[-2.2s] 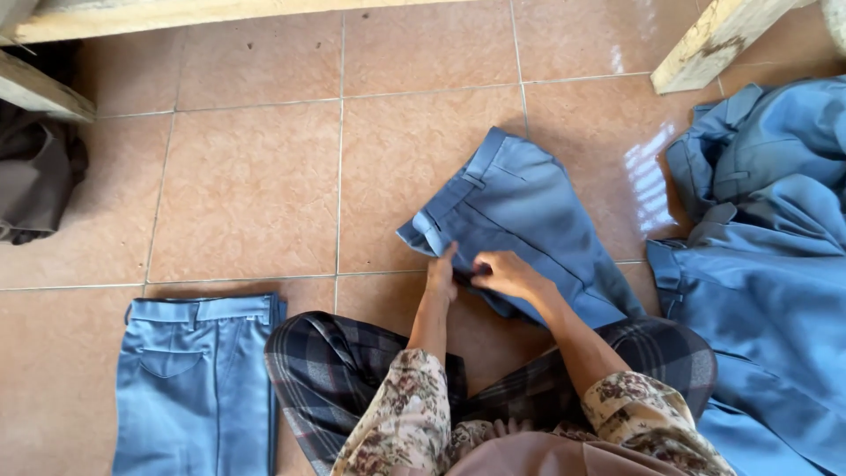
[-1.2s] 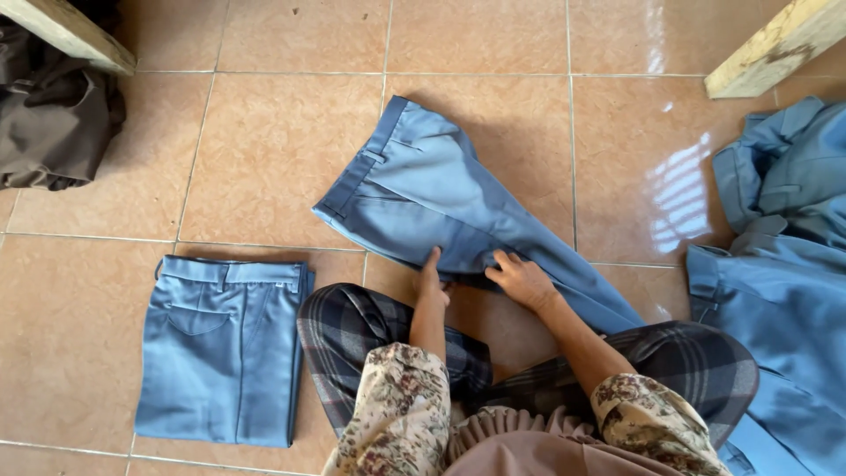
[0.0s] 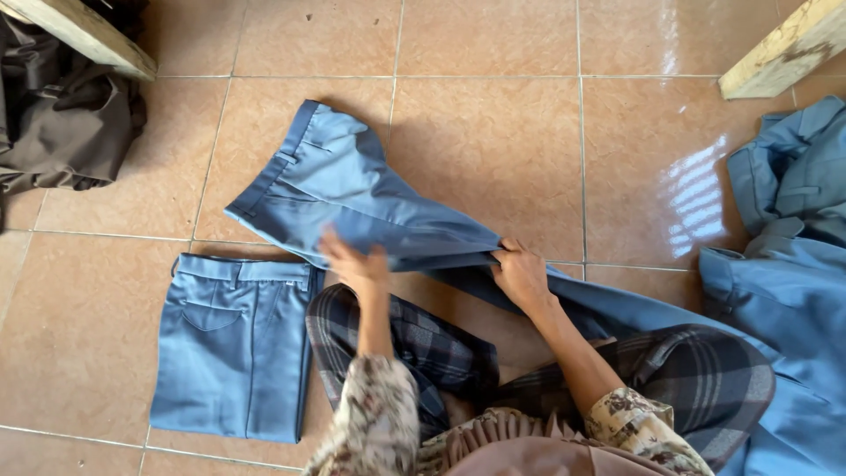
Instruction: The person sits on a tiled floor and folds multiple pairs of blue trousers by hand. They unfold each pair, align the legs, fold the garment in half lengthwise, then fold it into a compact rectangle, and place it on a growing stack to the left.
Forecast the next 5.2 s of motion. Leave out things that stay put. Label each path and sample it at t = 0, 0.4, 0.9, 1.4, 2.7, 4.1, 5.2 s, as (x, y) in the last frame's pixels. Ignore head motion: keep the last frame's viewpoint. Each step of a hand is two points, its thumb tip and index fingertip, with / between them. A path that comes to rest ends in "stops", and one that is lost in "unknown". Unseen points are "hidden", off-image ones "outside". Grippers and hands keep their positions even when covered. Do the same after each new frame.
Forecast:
blue trousers: (397, 227) (403, 218) (391, 227) (402, 186) (413, 220) (405, 225) (503, 226)
left hand: (374, 254)/(332, 233) (435, 235)/(442, 223) (313, 190)/(318, 173) (300, 220)/(314, 206) (439, 244)/(455, 254) (410, 264)/(408, 275) (568, 270)/(571, 263)
right hand: (493, 265)/(492, 260) (509, 269)/(512, 266) (547, 252)/(552, 258) (593, 218)/(595, 218) (588, 163)/(597, 148) (586, 229)/(610, 224) (805, 223)/(801, 205)

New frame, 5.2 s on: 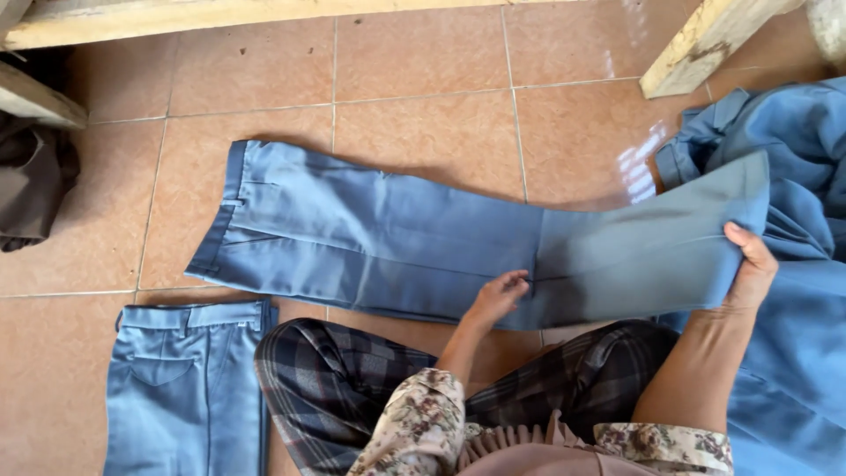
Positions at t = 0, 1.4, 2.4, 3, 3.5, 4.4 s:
blue trousers: (456, 249) (388, 239) (386, 242) (456, 238) (445, 243) (445, 233)
left hand: (525, 285)/(528, 276) (380, 300)/(382, 294) (405, 285)/(400, 264) (496, 279)/(491, 251) (422, 228)/(444, 235) (383, 237)/(377, 240)
right hand: (729, 225)/(725, 207) (542, 268)/(552, 255) (536, 278)/(558, 278) (587, 231)/(584, 208) (435, 222)/(446, 215) (513, 245)/(515, 242)

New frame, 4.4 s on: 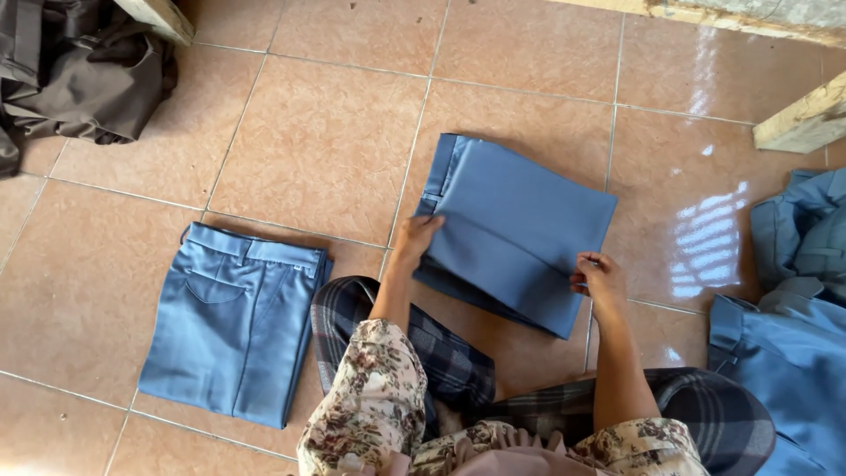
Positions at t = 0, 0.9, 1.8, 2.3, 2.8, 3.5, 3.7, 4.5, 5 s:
blue trousers: (513, 231) (513, 242) (509, 240) (509, 240) (509, 240) (515, 248) (502, 255) (478, 228) (485, 239)
left hand: (447, 220)/(438, 221) (440, 263)/(431, 229) (455, 249)/(445, 227) (455, 249)/(446, 225) (454, 245)/(446, 223) (461, 255)/(430, 244) (467, 250)/(441, 250) (495, 292)/(492, 275) (471, 268)/(455, 248)
right hand: (579, 260)/(580, 258) (582, 279)/(602, 264) (477, 250)/(485, 225) (548, 212)/(571, 195) (554, 272)/(577, 254) (522, 338)/(555, 284) (513, 331)/(532, 278) (522, 292)/(536, 286) (530, 301)/(546, 294)

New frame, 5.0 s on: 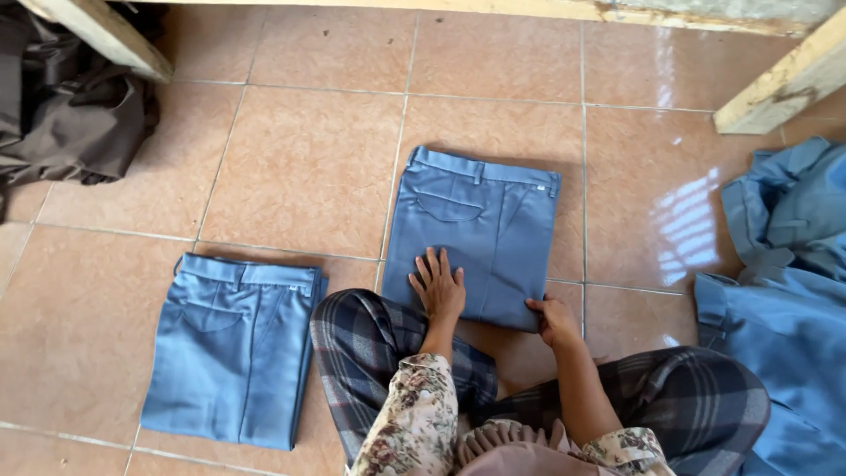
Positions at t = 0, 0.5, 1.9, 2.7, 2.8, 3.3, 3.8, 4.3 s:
blue trousers: (472, 241) (472, 235) (230, 351) (226, 335) stops
left hand: (461, 270)/(444, 252) (453, 284)/(466, 299) (210, 432)/(200, 430) (249, 399)/(200, 408) (258, 374)/(212, 376) (275, 318)/(232, 316) (356, 247)/(319, 230) (519, 246)/(494, 216)
right hand: (521, 296)/(536, 288) (523, 295)/(525, 292) (292, 290)/(313, 260) (281, 317)/(269, 286) (273, 339)/(253, 311) (289, 304)/(272, 269) (390, 245)/(393, 207) (549, 249)/(572, 219)

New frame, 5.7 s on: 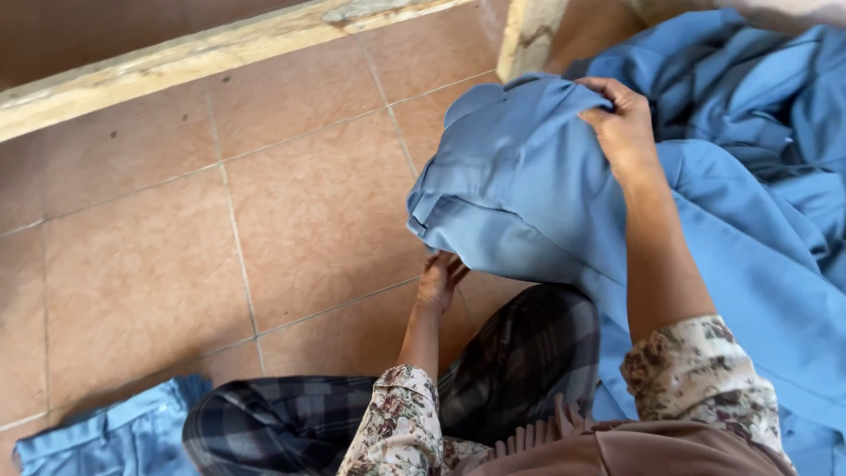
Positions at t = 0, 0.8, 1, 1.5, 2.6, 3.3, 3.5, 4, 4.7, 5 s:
blue trousers: (582, 218) (540, 239) (524, 237) (503, 224) (443, 276) (398, 250) (371, 261) (357, 258) (355, 253) (330, 257)
left hand: (456, 250)/(457, 249) (384, 271)/(377, 253) (416, 263)/(375, 242) (385, 208)/(369, 208) (349, 232)/(308, 214) (252, 214)/(217, 206) (221, 222)/(185, 215) (197, 221)/(163, 217) (220, 326)/(182, 351) (336, 276)/(374, 299)
right hand: (584, 126)/(576, 91) (458, 211)/(453, 200) (483, 208)/(476, 197) (518, 166)/(518, 160) (370, 276)/(373, 272) (450, 265)/(441, 263) (424, 284)/(422, 281) (457, 236)/(468, 238) (413, 290)/(411, 291) (394, 284)/(385, 282)

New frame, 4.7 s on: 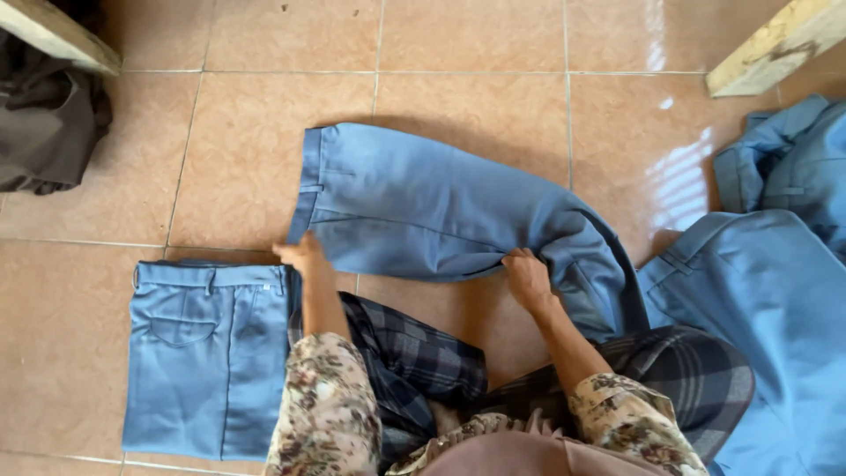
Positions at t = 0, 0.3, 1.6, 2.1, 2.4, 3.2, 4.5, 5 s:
blue trousers: (476, 212) (468, 209) (385, 207) (388, 206) (390, 204) (387, 197) (377, 184) (391, 200)
left hand: (321, 229)/(282, 238) (469, 231)/(483, 266) (291, 221)/(270, 239) (392, 244)/(378, 236) (389, 245)/(379, 239) (369, 230)/(382, 230) (335, 192)/(327, 202) (353, 223)/(345, 224)
right hand: (510, 269)/(507, 269) (503, 257)/(495, 252) (539, 253)/(575, 228) (552, 260)/(566, 256) (573, 179)/(584, 175) (567, 143)/(573, 133) (562, 111)/(570, 109) (536, 185)/(545, 185)

